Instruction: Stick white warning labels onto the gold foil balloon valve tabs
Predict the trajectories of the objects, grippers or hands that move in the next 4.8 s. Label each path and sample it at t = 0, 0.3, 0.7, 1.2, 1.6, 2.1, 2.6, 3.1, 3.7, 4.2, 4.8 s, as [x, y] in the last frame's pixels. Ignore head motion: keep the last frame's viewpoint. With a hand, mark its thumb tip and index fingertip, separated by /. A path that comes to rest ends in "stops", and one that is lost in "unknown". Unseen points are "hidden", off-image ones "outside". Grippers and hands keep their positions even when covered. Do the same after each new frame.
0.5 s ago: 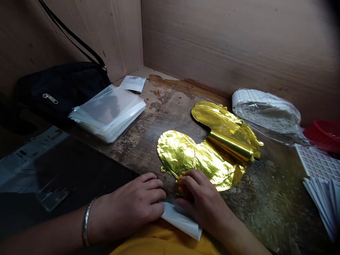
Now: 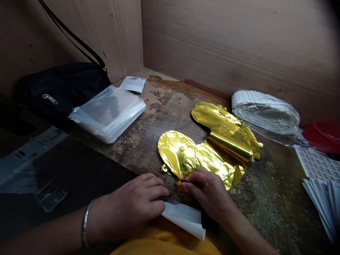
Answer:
sheet of warning labels: [182, 218] [187, 217] [189, 209] [194, 211] [192, 206] [198, 203] [185, 204] [184, 210] [179, 208] [178, 207] [180, 205]
gold foil balloon: [195, 157] [195, 154] [196, 150] [197, 152] [221, 128] [224, 126] stops
left hand: [159, 205]/[158, 211] [165, 202]/[162, 207] [177, 201]/[175, 201] [180, 202]/[176, 205] [177, 199]/[173, 195] [177, 194]/[179, 198] [183, 189]/[178, 192] [184, 191]/[185, 198] [184, 185]/[180, 200] stops
right hand: [184, 182]/[187, 189] [186, 171]/[192, 183] [192, 165]/[198, 173] [197, 180]/[186, 166] [236, 123]/[233, 131] [215, 167]/[211, 153] [203, 199]/[202, 199] [194, 198]/[189, 197] [196, 199]/[187, 193] [190, 194]/[185, 187] [194, 193]/[191, 186]

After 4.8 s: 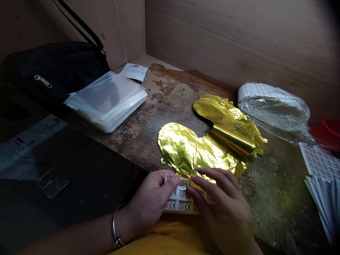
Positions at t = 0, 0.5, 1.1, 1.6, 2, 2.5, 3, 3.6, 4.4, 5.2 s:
sheet of warning labels: [181, 197] [180, 200] [195, 209] [191, 204] [191, 204] [191, 204] [190, 204] [188, 217] [187, 220] [194, 208]
small warning label: [185, 183] [186, 186] [192, 169] [185, 169] [184, 169] [183, 168] [183, 169] [184, 171] hidden hidden
left hand: [184, 176]/[180, 190] [189, 193]/[187, 189] [173, 194]/[175, 197] [169, 192]/[169, 193] [169, 191]/[169, 193] [169, 190]/[169, 193] [170, 190]/[169, 193] [165, 205]/[164, 208] [153, 206]/[161, 211] [171, 191]/[174, 190]
right hand: [195, 186]/[193, 178] [197, 184]/[193, 187] [200, 167]/[202, 171] [187, 167]/[189, 173] [186, 167]/[186, 173] [186, 167]/[186, 174] [184, 169]/[187, 174] [193, 175]/[191, 175] [180, 186]/[180, 182] [181, 178]/[184, 170]

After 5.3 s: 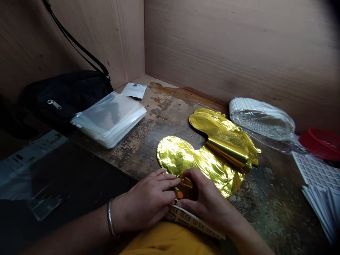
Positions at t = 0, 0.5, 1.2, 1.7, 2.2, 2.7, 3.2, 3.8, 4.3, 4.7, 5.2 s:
sheet of warning labels: [191, 222] [195, 220] [200, 217] [202, 208] [191, 210] [182, 213] [180, 211] [178, 209] [177, 206] stops
gold foil balloon: [194, 161] [194, 159] [200, 148] [226, 134] [222, 132] stops
left hand: [170, 206]/[175, 203] [171, 206]/[172, 208] [176, 203]/[189, 203] [176, 198]/[179, 201] [186, 195]/[182, 198] [184, 195]/[180, 206] [184, 194]/[181, 204] [182, 193]/[182, 203] [177, 185]/[179, 203] [178, 184]/[178, 202] [185, 198]/[184, 198]
right hand: [182, 200]/[182, 179] [187, 170]/[194, 184] [221, 140]/[221, 152] [254, 137]/[254, 133] [198, 197]/[197, 203] [188, 194]/[183, 189] [189, 197]/[183, 189] [188, 195]/[182, 188] [188, 196]/[181, 191] [186, 191]/[183, 186] [186, 196]/[182, 199]

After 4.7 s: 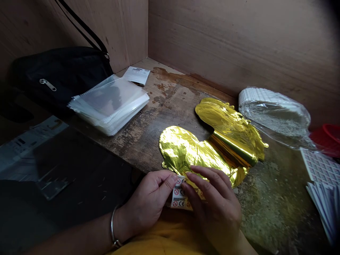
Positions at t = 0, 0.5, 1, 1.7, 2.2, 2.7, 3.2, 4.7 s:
sheet of warning labels: [180, 196] [180, 196] [194, 217] [193, 214] [193, 213] [192, 213] [190, 210] [195, 210]
small warning label: [180, 182] [180, 182] [193, 174] [186, 173] [185, 173] [184, 174] [184, 175] hidden
left hand: [182, 175]/[180, 193] [188, 189]/[187, 189] [172, 205]/[174, 207] [170, 199]/[173, 202] [169, 198]/[174, 201] [170, 197]/[175, 201] [173, 196]/[173, 200] [167, 198]/[171, 200]
right hand: [189, 182]/[187, 177] [190, 187]/[185, 190] [197, 172]/[197, 177] [189, 171]/[188, 178] [185, 170]/[186, 177] [186, 171]/[185, 178] [185, 173]/[186, 179] [193, 169]/[193, 183]

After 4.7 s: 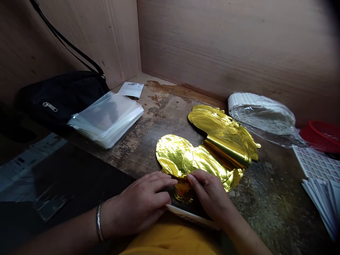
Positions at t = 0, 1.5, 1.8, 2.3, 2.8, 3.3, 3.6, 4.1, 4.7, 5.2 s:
sheet of warning labels: [191, 216] [195, 220] [204, 226] [192, 213] [186, 209] [190, 199] [193, 200] [192, 199] [191, 201] [186, 203]
gold foil balloon: [192, 158] [191, 155] [190, 153] [192, 154] [224, 128] [220, 129] stops
left hand: [163, 206]/[168, 207] [170, 204]/[169, 208] [184, 208]/[179, 209] [174, 205]/[174, 205] [166, 200]/[183, 202] [181, 190]/[177, 190] [174, 186]/[176, 188] [166, 181]/[166, 174] [162, 186]/[154, 166] [169, 193]/[165, 179]
right hand: [188, 175]/[190, 189] [187, 169]/[193, 178] [194, 160]/[202, 174] [193, 183]/[181, 165] [240, 118]/[242, 120] [207, 208]/[202, 186] [225, 190]/[221, 182] [229, 196]/[226, 181] [226, 201]/[225, 192] [216, 212]/[213, 197]

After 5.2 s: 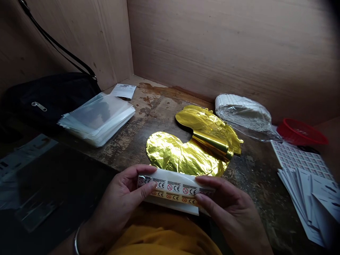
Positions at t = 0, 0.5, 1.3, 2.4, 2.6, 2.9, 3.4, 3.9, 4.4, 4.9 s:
sheet of warning labels: [171, 191] [174, 192] [166, 192] [143, 210] [143, 211] [142, 210] [143, 209] [141, 194] [128, 183] [128, 182]
small warning label: hidden hidden hidden hidden hidden [167, 188] [166, 188] [171, 168] [170, 172] [169, 172]
left hand: [156, 183]/[154, 171] [150, 182]/[151, 183] [149, 180]/[153, 160] [164, 187]/[164, 195] [164, 188]/[162, 198] [164, 187]/[161, 196] [159, 192]/[160, 196] [156, 200]/[157, 203] [158, 203]/[159, 206] [159, 201]/[159, 205]
right hand: [197, 196]/[195, 184] [201, 192]/[198, 191] [179, 181]/[179, 187] [170, 188]/[165, 184] [174, 192]/[166, 186] [173, 189]/[168, 181] [178, 191]/[171, 191] [172, 166]/[174, 169] [172, 169]/[174, 175] [171, 170]/[172, 175]

